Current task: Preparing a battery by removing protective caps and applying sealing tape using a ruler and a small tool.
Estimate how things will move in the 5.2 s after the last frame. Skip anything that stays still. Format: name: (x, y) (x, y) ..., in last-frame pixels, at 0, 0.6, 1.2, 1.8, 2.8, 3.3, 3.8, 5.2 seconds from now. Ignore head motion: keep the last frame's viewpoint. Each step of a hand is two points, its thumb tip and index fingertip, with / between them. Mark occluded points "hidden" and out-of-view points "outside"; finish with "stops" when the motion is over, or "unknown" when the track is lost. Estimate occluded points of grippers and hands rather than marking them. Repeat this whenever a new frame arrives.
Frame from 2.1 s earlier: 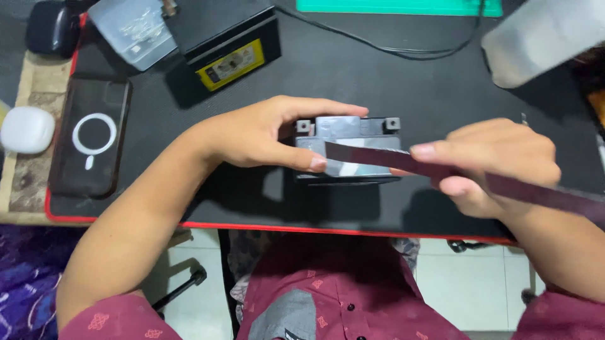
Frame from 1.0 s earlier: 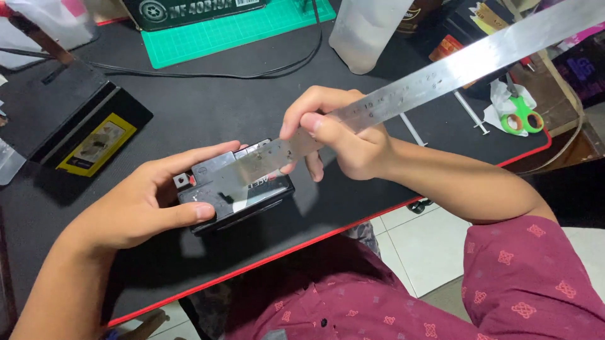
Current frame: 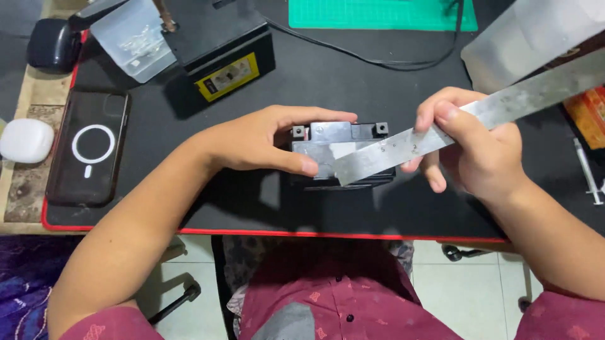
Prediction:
steel ruler: (482, 115) (479, 128) (458, 168) (447, 185) (464, 172) (506, 164) (507, 166) (526, 68)
left hand: (316, 172)/(353, 120) (310, 181)/(352, 120) (297, 198)/(353, 118) stops
right hand: (434, 108)/(418, 133) (447, 109)/(428, 131) (415, 163)/(393, 152) (403, 173)/(377, 173) (449, 159)/(421, 153) (570, 156)/(474, 160) (547, 153)/(486, 161) (476, 31)/(482, 98)

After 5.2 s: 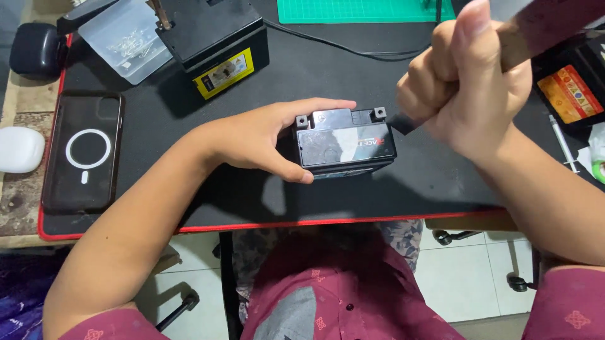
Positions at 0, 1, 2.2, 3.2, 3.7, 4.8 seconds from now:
steel ruler: (520, 42) (516, 71) (451, 73) (405, 73) (372, 80) (369, 44)
black battery with torn grey label: (345, 143) (344, 144) (345, 144) (339, 145) (329, 149) (339, 146)
left hand: (309, 182)/(354, 107) (308, 181)/(352, 108) (307, 182)/(349, 110) (307, 182)/(344, 112) (306, 182)/(339, 121) (306, 182)/(326, 138)
right hand: (479, 10)/(478, 75) (498, 37)/(469, 91) (416, 41)/(422, 100) (364, 47)/(379, 104) (328, 59)/(355, 110) (312, 26)/(350, 75)

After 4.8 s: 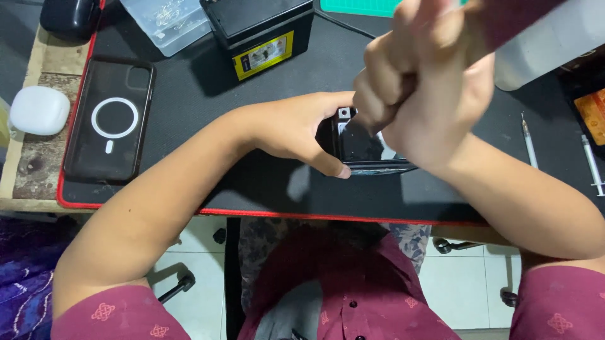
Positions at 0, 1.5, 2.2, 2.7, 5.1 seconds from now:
steel ruler: (482, 28) (400, 99) (382, 99) (390, 105) (390, 105)
black battery with torn grey label: (373, 142) (387, 137) stops
left hand: (346, 174)/(368, 131) (354, 172)/(405, 101) (354, 178)/(403, 100) (291, 119)/(378, 36) (323, 48)/(338, 68)
right hand: outside/(430, 64) (424, 104)/(428, 96) (423, 120)/(398, 98) (422, 100)/(407, 94) (485, 245)/(469, 281)

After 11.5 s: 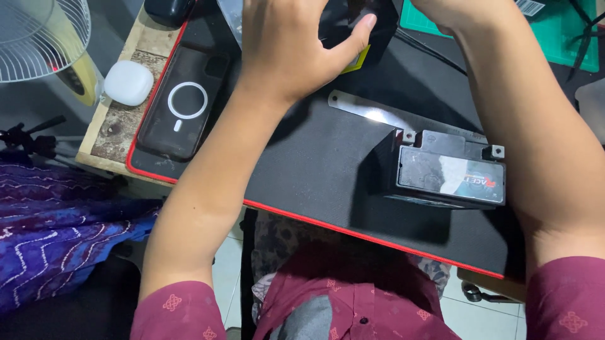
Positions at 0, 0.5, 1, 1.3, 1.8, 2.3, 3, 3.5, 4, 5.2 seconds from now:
black battery with torn grey label: (448, 170) (448, 170) (448, 170) (448, 170) (437, 165) (432, 163) (442, 165) (528, 166) (534, 167) (556, 170)
black battery with yellow label: hidden hidden (348, 28) (342, 26) (338, 27) (344, 19) (337, 41) (411, 188) (424, 188) (419, 192)

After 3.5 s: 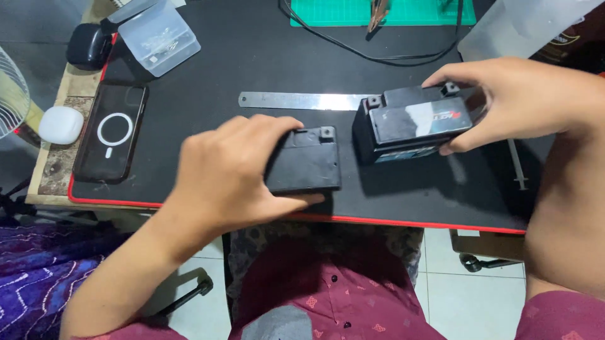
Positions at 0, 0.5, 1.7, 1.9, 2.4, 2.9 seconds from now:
black battery with torn grey label: (416, 123) (426, 123) (439, 121) (435, 121) (315, 35) hidden
black battery with yellow label: (291, 161) (306, 159) (303, 163) stops
left hand: (318, 194)/(293, 124) (325, 205)/(314, 122) (434, 148)/(430, 88) (432, 149)/(426, 90) (322, 53)/(313, 32) unknown
right hand: (451, 153)/(426, 93) (462, 151)/(433, 92) (450, 154)/(423, 90) (453, 139)/(421, 89) (433, 61)/(422, 90) (417, 122)/(425, 111)

